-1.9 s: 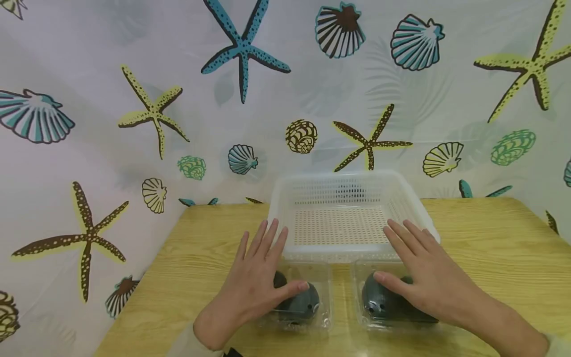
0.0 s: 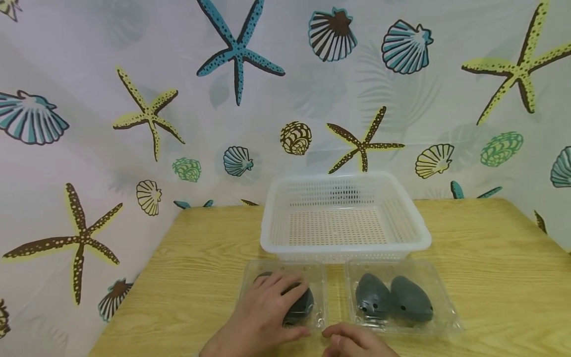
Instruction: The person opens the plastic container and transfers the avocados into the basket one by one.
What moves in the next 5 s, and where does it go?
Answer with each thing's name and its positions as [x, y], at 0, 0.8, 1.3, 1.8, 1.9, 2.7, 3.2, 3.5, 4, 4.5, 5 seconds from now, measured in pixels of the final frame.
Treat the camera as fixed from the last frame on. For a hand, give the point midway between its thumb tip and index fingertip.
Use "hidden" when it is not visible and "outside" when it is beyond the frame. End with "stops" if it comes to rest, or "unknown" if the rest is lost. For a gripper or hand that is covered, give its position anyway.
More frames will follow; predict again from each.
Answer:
left hand: [311, 300] [310, 304] [315, 304] [313, 298] [311, 297] [298, 293] [286, 295] [284, 293] [281, 275] [265, 256] [255, 250]

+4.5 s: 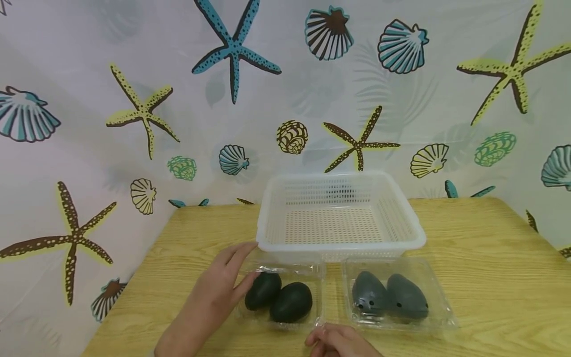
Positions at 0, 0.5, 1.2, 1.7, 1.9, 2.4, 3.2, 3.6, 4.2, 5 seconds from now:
dark green avocado: [291, 302] [291, 302] [291, 302] [291, 309] [290, 312] [288, 309] [289, 308] [289, 308] [292, 302] [310, 297]
left hand: [261, 255] [251, 250] [253, 253] [258, 256] [258, 260] [256, 262] [257, 291] [261, 292] [261, 293] unknown
right hand: [311, 330] [313, 334] [298, 294] [286, 298] [284, 303] [284, 305] [284, 304] [284, 304] [286, 300] [301, 288]

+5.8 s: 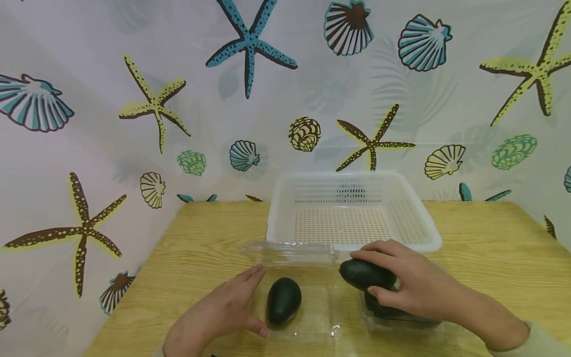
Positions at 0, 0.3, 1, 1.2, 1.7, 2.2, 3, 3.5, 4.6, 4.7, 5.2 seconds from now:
dark green avocado: [367, 275] [377, 263] [382, 232] [380, 227] [375, 224] [376, 225] [375, 234] [379, 235] stops
right hand: [358, 265] [367, 255] [371, 227] [372, 223] [369, 220] [367, 222] [368, 231] [368, 222] [366, 241] [364, 246] [353, 273]

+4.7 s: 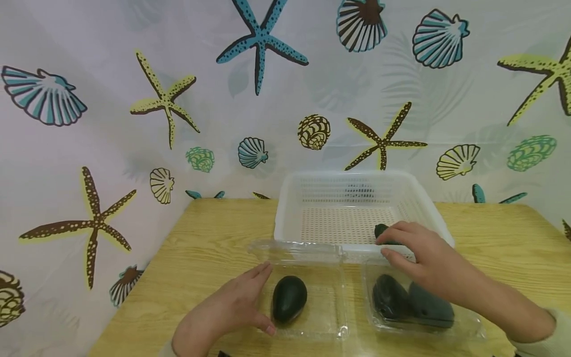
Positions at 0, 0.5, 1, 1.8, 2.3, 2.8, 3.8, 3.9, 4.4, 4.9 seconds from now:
right hand: [374, 247] [363, 273] [342, 298] [316, 318] [304, 313] [294, 308] [284, 297] [283, 297] [283, 306] [283, 302]

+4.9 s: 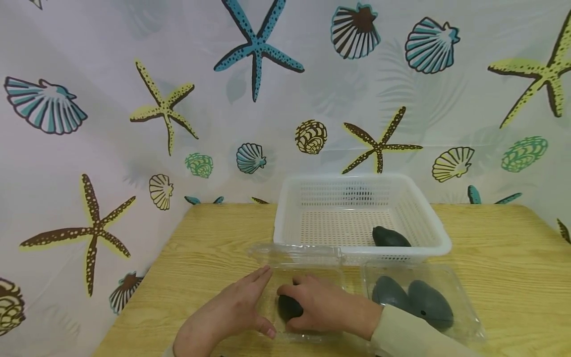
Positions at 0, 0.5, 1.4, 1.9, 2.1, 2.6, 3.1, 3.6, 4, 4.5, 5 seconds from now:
dark green avocado: [294, 306] [297, 303] [307, 298] [314, 299] [319, 299] [325, 300] [335, 302] [352, 298] [368, 286] [377, 267] [374, 239]
right hand: [283, 305] [288, 301] [296, 295] [302, 296] [306, 296] [310, 295] [319, 296] [335, 292] [348, 281] [358, 262] [355, 236]

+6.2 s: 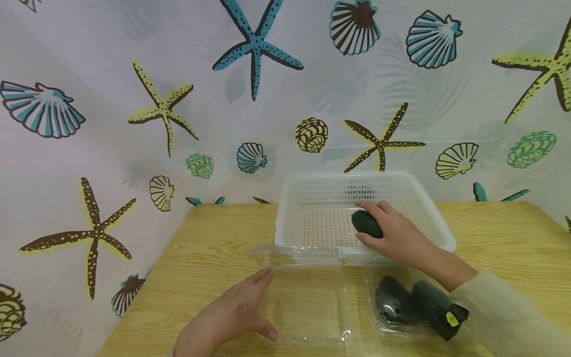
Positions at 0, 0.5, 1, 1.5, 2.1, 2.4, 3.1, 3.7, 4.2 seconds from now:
dark green avocado: [368, 225] [365, 230] [365, 237] [363, 238] [369, 240] stops
right hand: [355, 217] [354, 223] [348, 233] [348, 239] [349, 236] [353, 244] [346, 274] [332, 296] [323, 307]

